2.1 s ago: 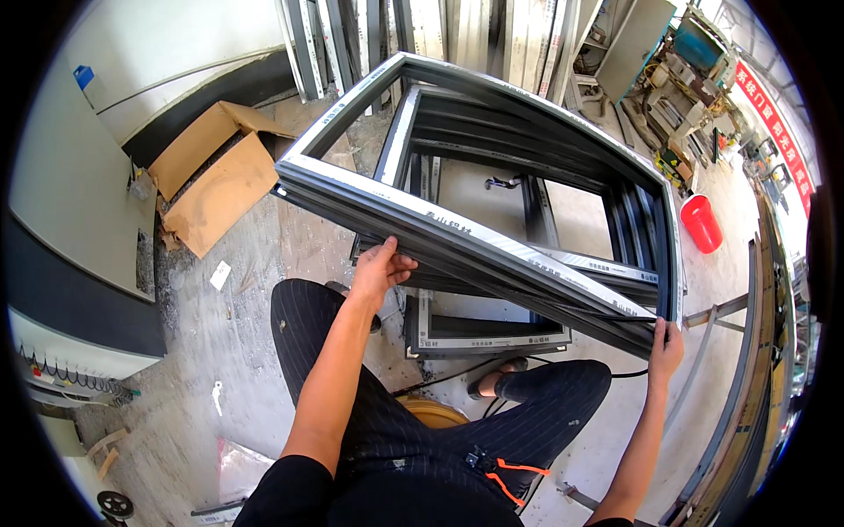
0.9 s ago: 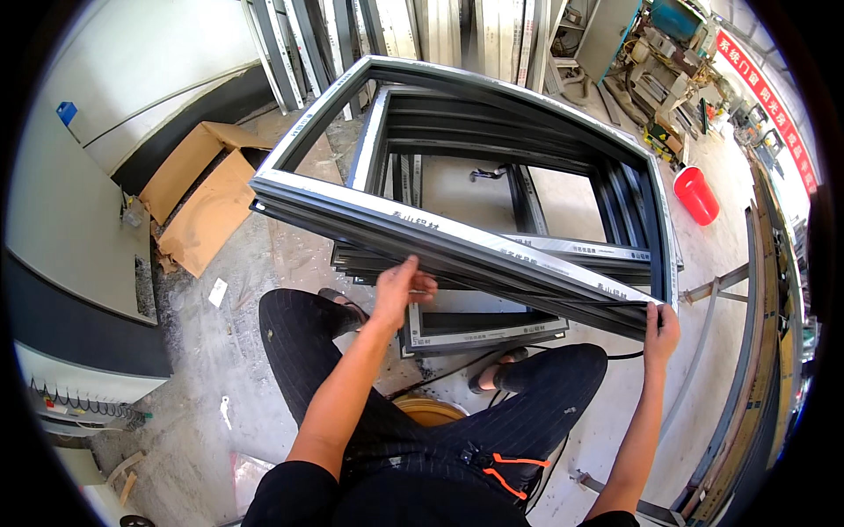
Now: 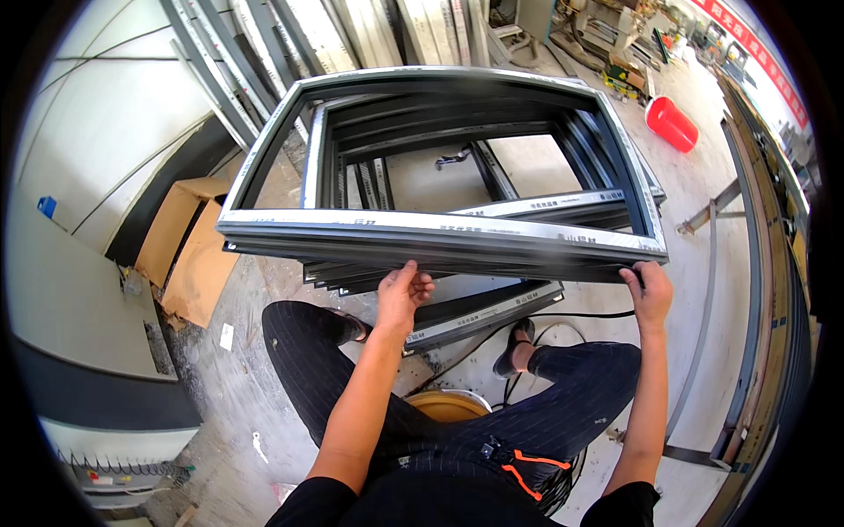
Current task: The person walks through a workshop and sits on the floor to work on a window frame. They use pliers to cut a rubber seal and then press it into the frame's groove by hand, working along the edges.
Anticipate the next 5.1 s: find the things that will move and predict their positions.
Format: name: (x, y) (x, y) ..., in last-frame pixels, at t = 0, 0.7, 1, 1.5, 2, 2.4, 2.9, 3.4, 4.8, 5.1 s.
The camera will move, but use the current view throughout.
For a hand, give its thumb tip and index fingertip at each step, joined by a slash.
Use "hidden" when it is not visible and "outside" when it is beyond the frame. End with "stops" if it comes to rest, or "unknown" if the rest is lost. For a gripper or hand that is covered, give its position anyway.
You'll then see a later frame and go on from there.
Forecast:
dark aluminium window frame with white tape: (442, 235) (471, 241) (480, 239) (484, 240) (469, 242) (464, 238) (483, 241) (494, 241) (409, 251) (358, 217)
black rubber seal strip: (593, 266) (623, 294) (630, 286) (634, 277) (634, 280) (639, 276) (639, 288) (635, 289) (577, 294) (437, 336)
left hand: (410, 261)/(417, 273) (443, 264)/(457, 280) (460, 264)/(472, 280) (497, 269)/(506, 283) (453, 266)/(467, 284) (371, 261)/(389, 276) (530, 273)/(538, 285) (559, 274)/(566, 287) (393, 207)/(397, 209) (316, 158)/(312, 155)
right hand: (628, 272)/(640, 273) (656, 292)/(657, 295) (658, 288)/(663, 287) (658, 283)/(661, 281) (658, 285)/(656, 286) (657, 282)/(657, 281) (660, 285)/(661, 283) (652, 294)/(654, 285) (590, 283)/(596, 288) (461, 324)/(462, 295)

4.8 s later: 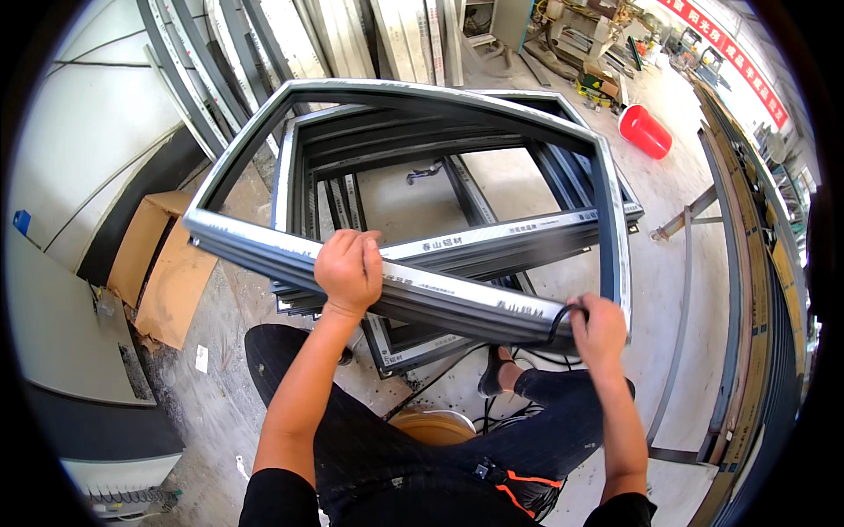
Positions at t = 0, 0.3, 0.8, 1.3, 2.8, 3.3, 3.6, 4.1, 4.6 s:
dark aluminium window frame with white tape: (389, 282) (344, 245) (344, 233) (341, 228) (334, 239) (335, 239) (334, 241) (331, 239) (303, 262)
black rubber seal strip: (559, 318) (422, 369) (456, 418) (455, 422) (450, 414) (459, 414) (460, 416) (465, 416) (361, 444)
left hand: (371, 237)/(375, 237) (288, 181)/(283, 177) (364, 318)/(377, 321) (364, 306)/(378, 315) (421, 371)/(424, 375) (437, 390)/(440, 394) (444, 397)/(448, 402) (406, 368)/(426, 367) (329, 391)/(349, 387)
right hand: (572, 307)/(579, 311) (446, 356)/(446, 329) (479, 442)/(478, 430) (476, 441)/(470, 432) (471, 433)/(468, 423) (480, 430)/(478, 421) (479, 428)/(479, 419) (520, 257)/(532, 254) (470, 349)/(492, 359)

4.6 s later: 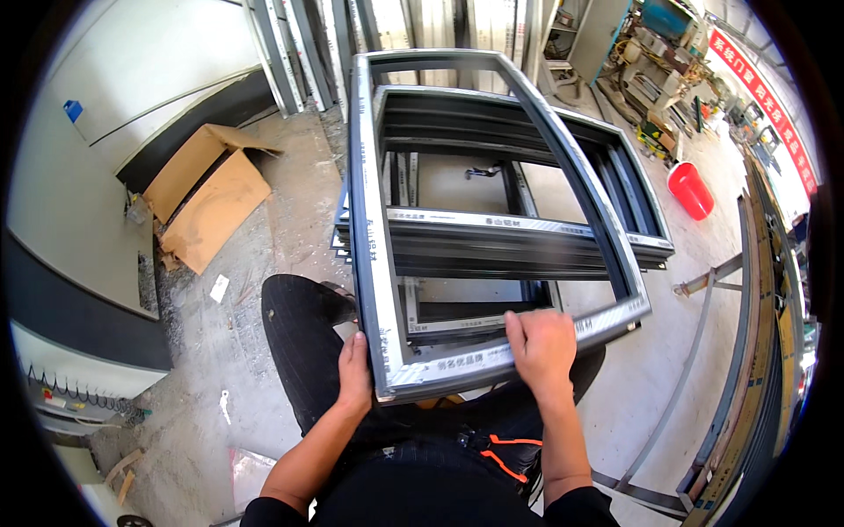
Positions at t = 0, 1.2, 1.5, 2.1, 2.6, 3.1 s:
dark aluminium window frame with white tape: (369, 211) (423, 205) (432, 212) stops
black rubber seal strip: (372, 395) (406, 377) (401, 375) (404, 368) stops
orange-handled cutting pliers: (493, 448) (493, 448) (482, 440) (494, 438) (472, 434) (437, 403)
left hand: (359, 334)/(378, 337) (399, 345)/(417, 351) (390, 376)/(396, 381) (400, 374)/(402, 383) (395, 369)/(394, 378) (395, 375)/(394, 383)
right hand: (510, 317)/(525, 334) (568, 333)/(569, 326) (491, 452)/(496, 428) (491, 449)/(503, 434) (457, 458)/(464, 428) (435, 424)/(432, 393)

